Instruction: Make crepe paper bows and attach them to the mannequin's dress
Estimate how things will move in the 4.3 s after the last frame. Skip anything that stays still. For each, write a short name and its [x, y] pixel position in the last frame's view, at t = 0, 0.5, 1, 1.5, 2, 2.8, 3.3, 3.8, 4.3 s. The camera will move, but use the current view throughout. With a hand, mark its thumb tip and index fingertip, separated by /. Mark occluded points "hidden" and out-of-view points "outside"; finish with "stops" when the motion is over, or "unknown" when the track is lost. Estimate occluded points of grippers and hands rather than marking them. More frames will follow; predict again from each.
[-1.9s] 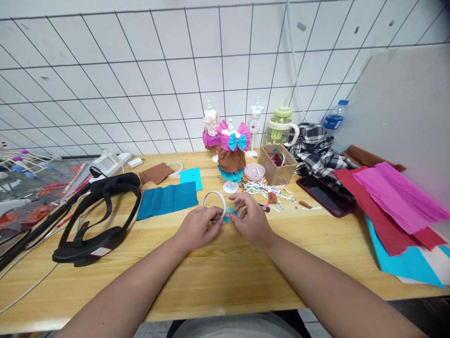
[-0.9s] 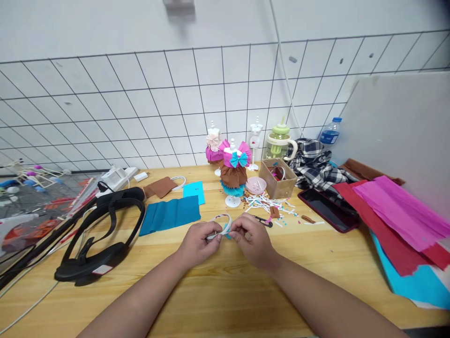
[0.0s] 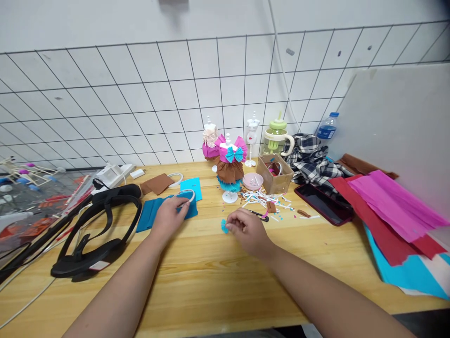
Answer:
left hand: [189, 204]/[189, 203] [224, 223]/[225, 229] [224, 227]/[224, 232] [223, 224]/[230, 223] [224, 228]/[226, 228] [221, 227]/[220, 232] [221, 230]/[223, 234] [222, 227]/[224, 230] [223, 226]/[224, 227]
right hand: [227, 226]/[228, 229] [228, 221]/[230, 222] [232, 220]/[231, 220] [228, 222]/[226, 221] [229, 226]/[226, 226] [226, 229]/[222, 228] [229, 229]/[227, 229] [241, 214]/[240, 214] [259, 198]/[258, 198]

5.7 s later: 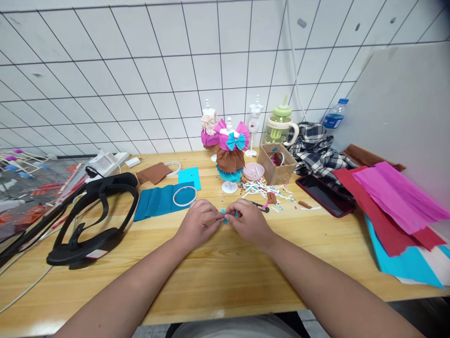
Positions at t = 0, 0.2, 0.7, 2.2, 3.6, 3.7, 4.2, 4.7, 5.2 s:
right hand: [227, 216]/[226, 217] [229, 215]/[227, 217] [235, 209]/[234, 184] [228, 218]/[224, 218] [228, 217]/[217, 216] [229, 217]/[218, 217] [227, 220]/[221, 218] [227, 221]/[221, 216] [226, 218]/[224, 211]

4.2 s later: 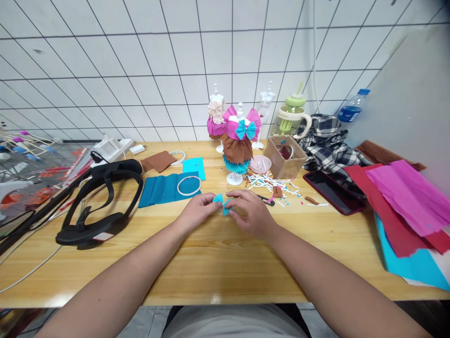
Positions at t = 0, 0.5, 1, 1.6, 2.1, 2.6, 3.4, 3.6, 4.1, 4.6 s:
small turquoise crepe paper bow: [222, 204] [224, 205] [224, 205] [230, 204] [226, 213] [224, 214] [227, 199] [230, 199] [230, 197] [244, 150]
left hand: [224, 203]/[222, 209] [225, 206]/[223, 211] [225, 206]/[223, 210] [225, 206]/[226, 206] [227, 213]/[227, 216] [224, 220]/[229, 203] [224, 197]/[218, 201] [230, 205]/[226, 206] [225, 200]/[224, 203] [238, 175]/[236, 171]
right hand: [232, 211]/[226, 208] [232, 212]/[225, 207] [231, 209]/[229, 202] [234, 204]/[237, 208] [235, 207]/[227, 191] [226, 215]/[225, 213] [232, 200]/[234, 200] [235, 197]/[238, 199] [232, 198]/[236, 194] [247, 149]/[254, 145]

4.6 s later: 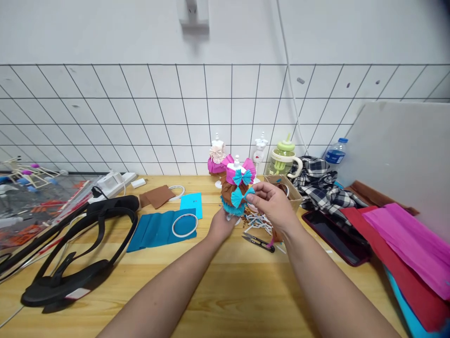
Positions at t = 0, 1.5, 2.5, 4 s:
small turquoise crepe paper bow: [243, 197] [253, 180] [250, 194] [259, 181]
mini mannequin in pink, brown and blue dress: [236, 191] [248, 192] [246, 191] [251, 197]
left hand: [237, 214]/[235, 209] [241, 225]/[245, 230] stops
right hand: [246, 198]/[252, 192] [256, 184]/[267, 185] [255, 190]/[261, 182] [262, 184]/[275, 183]

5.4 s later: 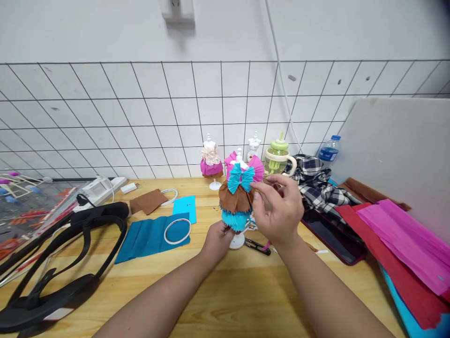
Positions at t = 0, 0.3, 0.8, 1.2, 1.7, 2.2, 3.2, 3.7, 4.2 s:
small turquoise crepe paper bow: [241, 179] [244, 184] [230, 185] [229, 185] [222, 188] [221, 191] [222, 187] [222, 186] [236, 178]
mini mannequin in pink, brown and blue dress: [236, 197] [235, 197] [225, 197] [225, 198] [227, 199] [226, 203] [224, 200] [223, 199] [227, 194]
left hand: [234, 230]/[239, 234] [229, 227]/[234, 229] [222, 222]/[223, 227] [222, 222]/[223, 227] [225, 225]/[230, 221] [226, 226]/[232, 213] unknown
right hand: [256, 195]/[251, 185] [267, 191]/[262, 182] [266, 230]/[261, 230] [256, 243]/[253, 244] [266, 200]/[262, 196] [245, 191]/[242, 186] [243, 204]/[249, 197] [252, 186]/[253, 185] [260, 230]/[259, 228]

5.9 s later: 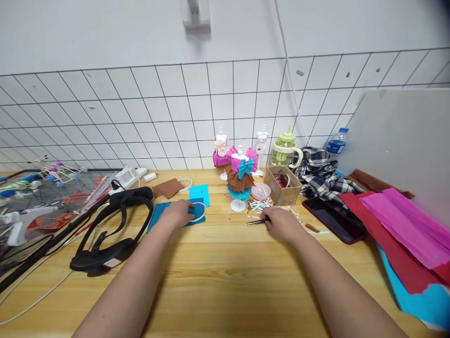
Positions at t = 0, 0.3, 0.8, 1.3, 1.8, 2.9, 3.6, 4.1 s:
white tape roll: [195, 212] [195, 211] [170, 210] [160, 211] stops
black thread snips: [259, 221] [252, 222] [254, 220] [256, 222] [255, 214] [230, 234] [239, 209] [246, 223]
dark teal crepe paper sheet: [173, 213] [172, 214] [156, 212] [149, 215] stops
folded light blue crepe paper: [199, 195] [199, 195] [189, 201] [190, 200] [203, 198] [180, 192] [213, 239] [217, 226]
left hand: [195, 215]/[195, 208] [204, 217]/[203, 203] [178, 214]/[178, 215] [186, 208]/[186, 208] [198, 204]/[193, 203] [179, 196]/[181, 200] [210, 220]/[209, 224] [208, 240]/[215, 222]
right hand: [270, 222]/[265, 222] [261, 221]/[257, 220] [262, 220]/[261, 220] [266, 222]/[261, 221] [260, 216]/[257, 216] [238, 235]/[227, 221] [235, 225]/[233, 210] [233, 227]/[237, 227]

